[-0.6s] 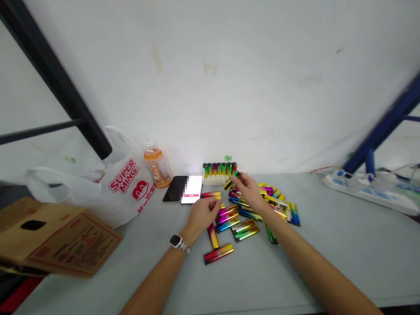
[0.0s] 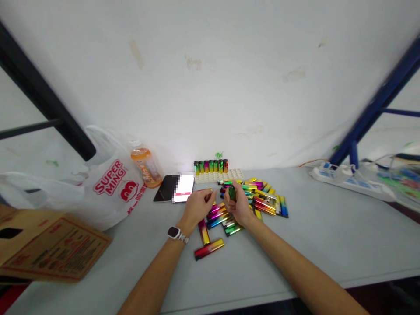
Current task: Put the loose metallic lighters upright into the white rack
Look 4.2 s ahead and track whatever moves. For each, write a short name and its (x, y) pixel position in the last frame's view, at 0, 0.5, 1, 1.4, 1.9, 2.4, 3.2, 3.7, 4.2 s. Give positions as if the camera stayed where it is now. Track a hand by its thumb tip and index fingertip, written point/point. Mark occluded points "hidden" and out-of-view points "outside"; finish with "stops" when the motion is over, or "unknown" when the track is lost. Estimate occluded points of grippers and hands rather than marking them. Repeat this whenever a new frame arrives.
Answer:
green and gold metallic lighter: (232, 192) (231, 194) (226, 195) (230, 194) (231, 195) (229, 194) (197, 171) stops
right hand: (233, 178)/(230, 200) (231, 184)/(228, 200) (226, 183)/(223, 197) (222, 188)/(226, 200) (225, 192)/(227, 202) (224, 189)/(226, 197) (203, 168)/(202, 166) (201, 166)/(199, 165) (202, 169)/(198, 163)

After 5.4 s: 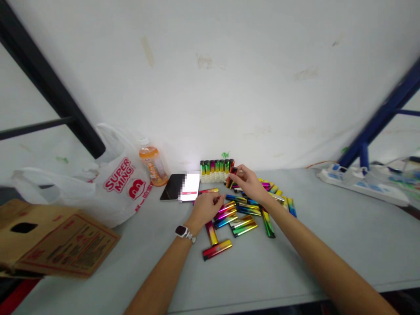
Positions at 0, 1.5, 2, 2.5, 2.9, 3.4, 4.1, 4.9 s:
red and gold metallic lighter: (231, 178) (239, 195) (239, 194) (238, 195) (233, 191) (225, 184) (212, 169) (212, 167)
left hand: (224, 195)/(219, 207) (225, 196)/(219, 206) (226, 195)/(219, 207) (226, 195)/(220, 207) (225, 196)/(220, 206) (223, 196)/(218, 207) (222, 196)/(217, 208) (196, 188)/(195, 191)
right hand: (230, 176)/(234, 176) (245, 179)/(235, 197) (240, 185)/(237, 198) (240, 183)/(236, 199) (234, 181)/(231, 190) (222, 182)/(220, 177) (211, 166)/(209, 164) (214, 165)/(213, 167)

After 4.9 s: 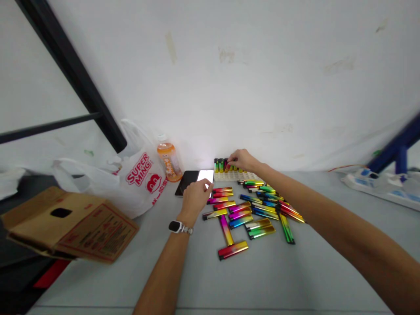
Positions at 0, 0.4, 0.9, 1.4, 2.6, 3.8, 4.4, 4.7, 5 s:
red and gold metallic lighter: (223, 195) (223, 195) (223, 195) (233, 192) (258, 182) (263, 193) stops
left hand: (212, 185)/(210, 188) (219, 190)/(215, 198) (214, 189)/(211, 198) (224, 191)/(219, 202) (236, 195)/(230, 204) stops
right hand: (229, 163)/(228, 165) (228, 165)/(224, 160) (227, 195)/(225, 191) (240, 194)/(240, 193) (255, 183)/(253, 184) (255, 188)/(259, 202) (258, 188)/(260, 206) (255, 189)/(258, 203) (254, 189)/(257, 202)

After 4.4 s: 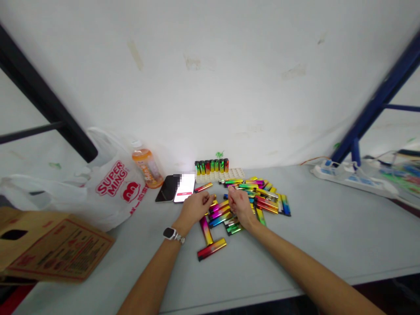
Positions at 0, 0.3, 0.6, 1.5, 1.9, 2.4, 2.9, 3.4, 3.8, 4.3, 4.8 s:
red and gold metallic lighter: (232, 192) (233, 193) (233, 192) (216, 170) (212, 167) stops
red and gold metallic lighter: (203, 187) (203, 187) (203, 187) (203, 187) (203, 187) (203, 187) (201, 188) (210, 181) (233, 182) (236, 188) (236, 189)
left hand: (214, 196)/(206, 206) (214, 199)/(207, 205) (214, 198)/(207, 206) (214, 199)/(207, 207) (214, 200)/(207, 207) (213, 200)/(208, 208) (206, 207)/(204, 212) (208, 203)/(205, 210) (219, 188)/(214, 196) (220, 195)/(214, 205) (222, 196)/(217, 206)
right hand: (229, 188)/(233, 204) (228, 189)/(233, 201) (227, 189)/(232, 201) (216, 170)/(214, 168) (212, 165)/(209, 164) (213, 168)/(208, 162) (206, 190)/(202, 188) (208, 182)/(210, 182) (229, 174)/(226, 177) (235, 176)/(234, 190) (236, 176)/(233, 193)

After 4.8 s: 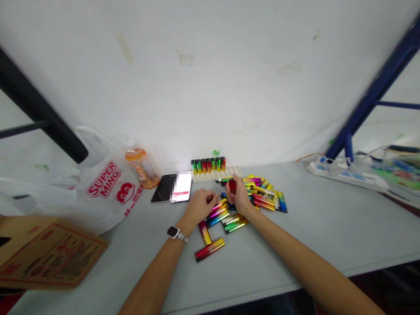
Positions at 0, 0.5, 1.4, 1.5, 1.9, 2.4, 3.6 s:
red and gold metallic lighter: (232, 187) (230, 189) (225, 187) (224, 187) (215, 171) (211, 165) (213, 165)
right hand: (233, 174)/(230, 191) (230, 176)/(229, 191) (221, 179)/(221, 184) (218, 184)/(219, 184) (215, 167)/(213, 166) (212, 163)/(210, 163) (230, 184)/(227, 178)

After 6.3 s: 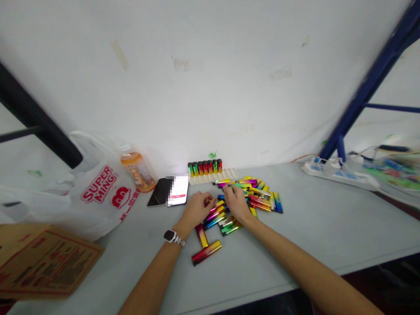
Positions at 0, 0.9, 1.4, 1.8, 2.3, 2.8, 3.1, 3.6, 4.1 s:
green and gold metallic lighter: (233, 190) (227, 166) (224, 165) stops
gold-green lighter with silver top: (223, 181) (223, 181) (223, 181) (223, 181) (220, 182) (216, 177) (223, 177) (233, 183) (232, 186)
right hand: (225, 186)/(225, 195) (229, 164)/(226, 161) (226, 162)/(223, 161) (229, 169)/(222, 159) (219, 186)/(218, 181) (210, 176)/(211, 174) (225, 169)/(224, 173) (232, 173)/(229, 188) (231, 178)/(229, 190)

